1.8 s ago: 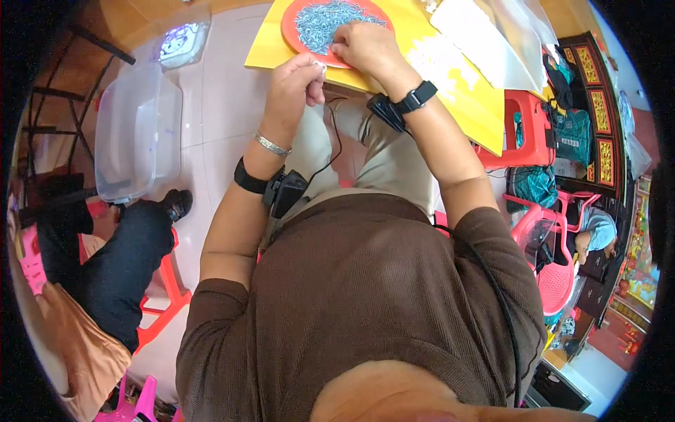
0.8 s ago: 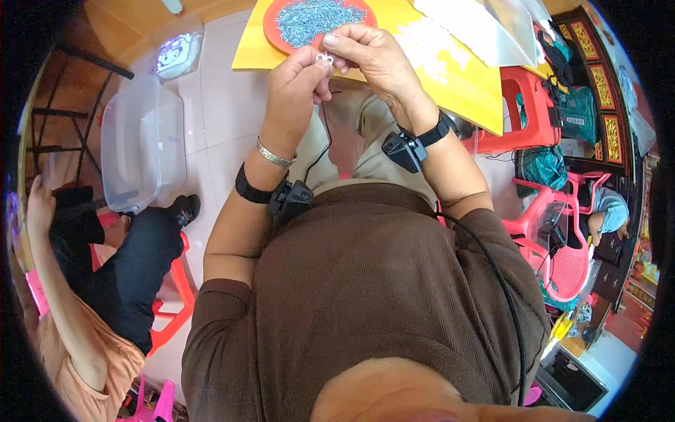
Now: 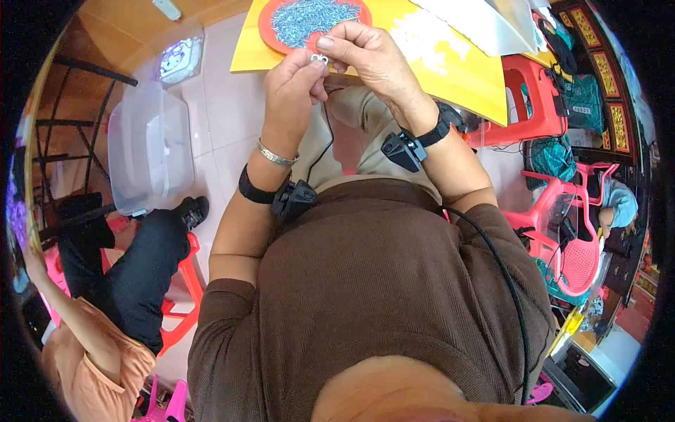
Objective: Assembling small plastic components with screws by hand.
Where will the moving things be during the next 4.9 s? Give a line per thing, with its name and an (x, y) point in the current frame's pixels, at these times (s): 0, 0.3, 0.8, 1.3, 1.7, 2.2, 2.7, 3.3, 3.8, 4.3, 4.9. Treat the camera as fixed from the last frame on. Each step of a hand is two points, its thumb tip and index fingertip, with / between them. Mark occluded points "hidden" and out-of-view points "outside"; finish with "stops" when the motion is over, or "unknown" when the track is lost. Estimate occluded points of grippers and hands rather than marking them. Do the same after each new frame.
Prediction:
white plastic two-hole base piece: (320, 59) (321, 61) (323, 65) (328, 72) (314, 68) (315, 68) (320, 69) (326, 66) (347, 78) (330, 70) (333, 72)
white plastic oval cover piece: hidden hidden hidden hidden hidden hidden hidden (422, 24) (382, 45) (346, 54) (346, 53)
small metal screw: (321, 52) (322, 54) (324, 59) hidden hidden hidden hidden hidden hidden (334, 63) (336, 64)
left hand: (318, 62)/(323, 75) (320, 63)/(325, 76) (321, 67)/(326, 79) (327, 75)/(333, 81) (314, 70)/(318, 82) (313, 70)/(318, 81) (317, 70)/(321, 82) (324, 65)/(330, 78) (346, 80)/(349, 92) (327, 73)/(336, 84) (329, 74)/(338, 86)
right hand: (322, 44)/(320, 52) (322, 44)/(322, 54) (323, 51)/(322, 58) (330, 64)/(328, 66) (426, 24)/(424, 23) (439, 41)/(440, 32) (434, 34)/(433, 29) (428, 27)/(419, 19) (392, 51)/(375, 36) (357, 59)/(339, 45) (358, 52)/(337, 41)

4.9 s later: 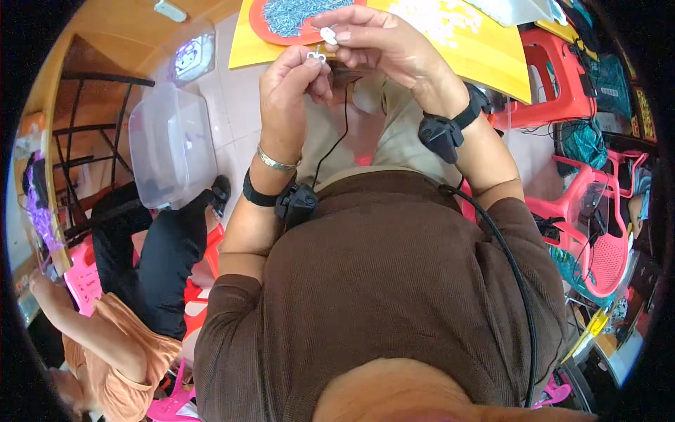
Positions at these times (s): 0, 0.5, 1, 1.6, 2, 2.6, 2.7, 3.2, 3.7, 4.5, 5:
white plastic oval cover piece: (328, 36) (316, 38) (324, 33) (320, 43) (321, 46) (317, 51) (315, 50) (318, 55) (319, 62) stops
left hand: (312, 60)/(325, 71) (309, 58)/(323, 67) (311, 59)/(321, 70) (317, 62)/(326, 70) (318, 61)/(327, 73) (316, 63)/(327, 67) (313, 60)/(328, 61) (308, 58)/(325, 61) (302, 58)/(324, 64) stops
right hand: (339, 32)/(317, 25) (325, 32)/(321, 29) (334, 27)/(330, 25) (329, 42)/(318, 33) (329, 44)/(318, 38) (325, 57)/(316, 45) (325, 64)/(315, 45) (325, 72)/(313, 49) (320, 73)/(311, 54) (319, 74)/(312, 56) (319, 75)/(321, 58)

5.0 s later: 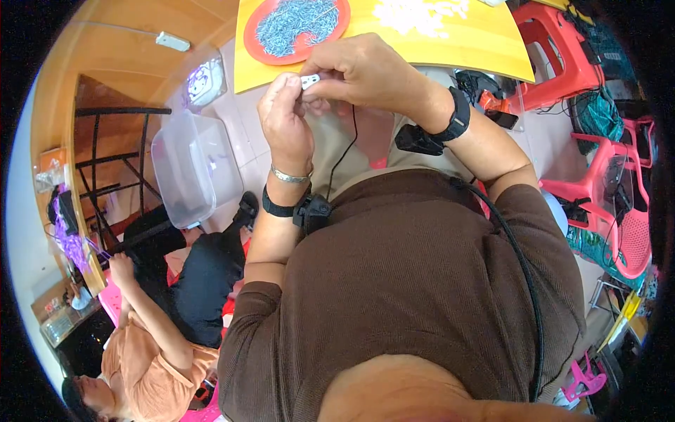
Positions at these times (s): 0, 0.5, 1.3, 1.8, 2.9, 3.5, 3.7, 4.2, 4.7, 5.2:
white plastic two-hole base piece: hidden hidden hidden hidden hidden hidden hidden hidden (302, 33) (247, 39)
left hand: (291, 78)/(314, 83) (293, 80)/(312, 85) (153, 123)/(161, 123) (236, 92)/(244, 99) (348, 60)/(354, 69) (338, 56)/(338, 58) (314, 43)/(321, 47) (287, 31)/(314, 34) (297, 34)/(311, 37) (243, 40)/(256, 42)
right hand: (312, 91)/(312, 74) (314, 90)/(312, 76) (337, 85)/(338, 68) (404, 5)/outside (401, 7)/(402, 6) (373, 1)/outside outside (304, 28)/(298, 24) (307, 38)/(295, 28) (307, 21)/(304, 14)

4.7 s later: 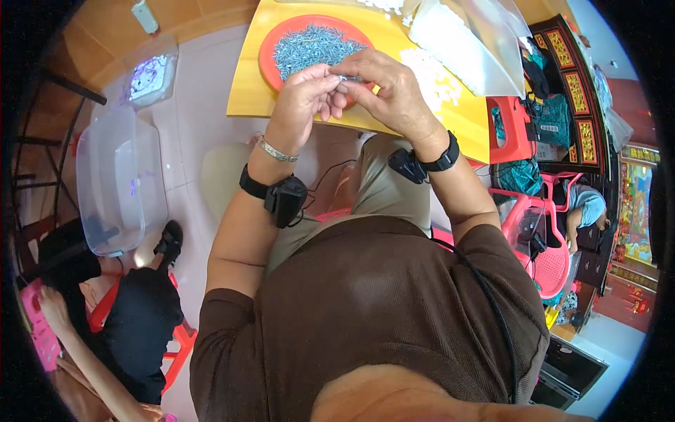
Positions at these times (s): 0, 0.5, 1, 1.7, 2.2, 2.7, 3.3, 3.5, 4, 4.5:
white plastic two-hole base piece: (342, 78) (269, 52) (281, 53) (298, 58) (310, 64) (312, 67) (315, 69) (317, 71) (310, 71) (311, 67)
small metal screw: hidden hidden hidden (330, 50) (313, 58) (316, 60) (317, 64) hidden hidden hidden
left hand: (335, 77)/(345, 85) (265, 52)/(277, 60) (277, 54)/(284, 64) (298, 58)/(302, 67) (308, 67)/(311, 76) (309, 68)/(311, 78) (312, 72)/(313, 82) (316, 73)/(315, 85) (311, 72)/(311, 82) (308, 71)/(308, 80)
right hand: (346, 87)/(340, 71) (327, 58)/(325, 49) (335, 53)/(333, 47) (332, 47)/(337, 56) (318, 51)/(315, 60) (319, 51)/(321, 62) (318, 59)/(321, 67) (319, 62)/(322, 70) (374, 48)/(369, 47) (413, 67)/(415, 62)

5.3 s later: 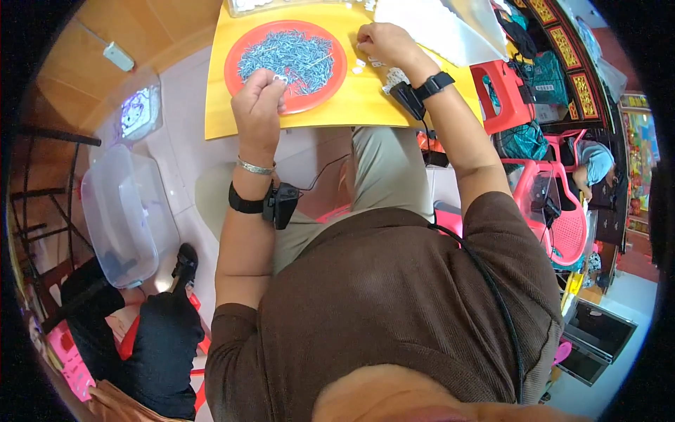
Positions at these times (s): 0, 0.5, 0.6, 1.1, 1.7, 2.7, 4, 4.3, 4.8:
left hand: (280, 82)/(280, 91) (290, 84)/(293, 91) (291, 85)/(294, 92) (286, 83)/(290, 90) (288, 84)/(291, 93) (281, 83)/(286, 90) (284, 80)/(290, 87) stops
right hand: (363, 44)/(363, 38) (379, 48)/(379, 44) (382, 51)/(382, 47) (436, 80)/(439, 76) (417, 71)/(419, 64) (421, 62)/(422, 57) (302, 62)/(296, 56) (302, 58)/(293, 54) (297, 69)/(290, 62)

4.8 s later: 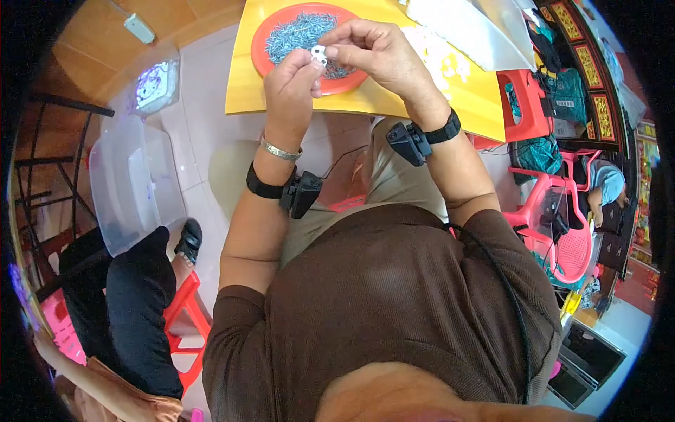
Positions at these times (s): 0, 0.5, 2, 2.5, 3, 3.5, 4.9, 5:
white plastic two-hole base piece: (320, 60) (320, 61) (323, 74) (331, 74) (330, 73) (357, 108) hidden hidden
white plastic oval cover piece: (320, 51) (321, 54) (323, 70) (332, 68) (331, 70) (358, 105) hidden hidden
left hand: (314, 63)/(321, 70) (316, 63)/(326, 70) (310, 68)/(324, 82) (317, 64)/(330, 78) (330, 72)/(332, 83) (348, 103)/(347, 119) (317, 115)/(323, 126) unknown
right hand: (328, 51)/(320, 43) (328, 67)/(321, 52) (320, 82)/(321, 68) (329, 81)/(329, 66) (334, 80)/(331, 60) (361, 113)/(359, 96) (383, 44)/(385, 44) (384, 30)/(384, 32)

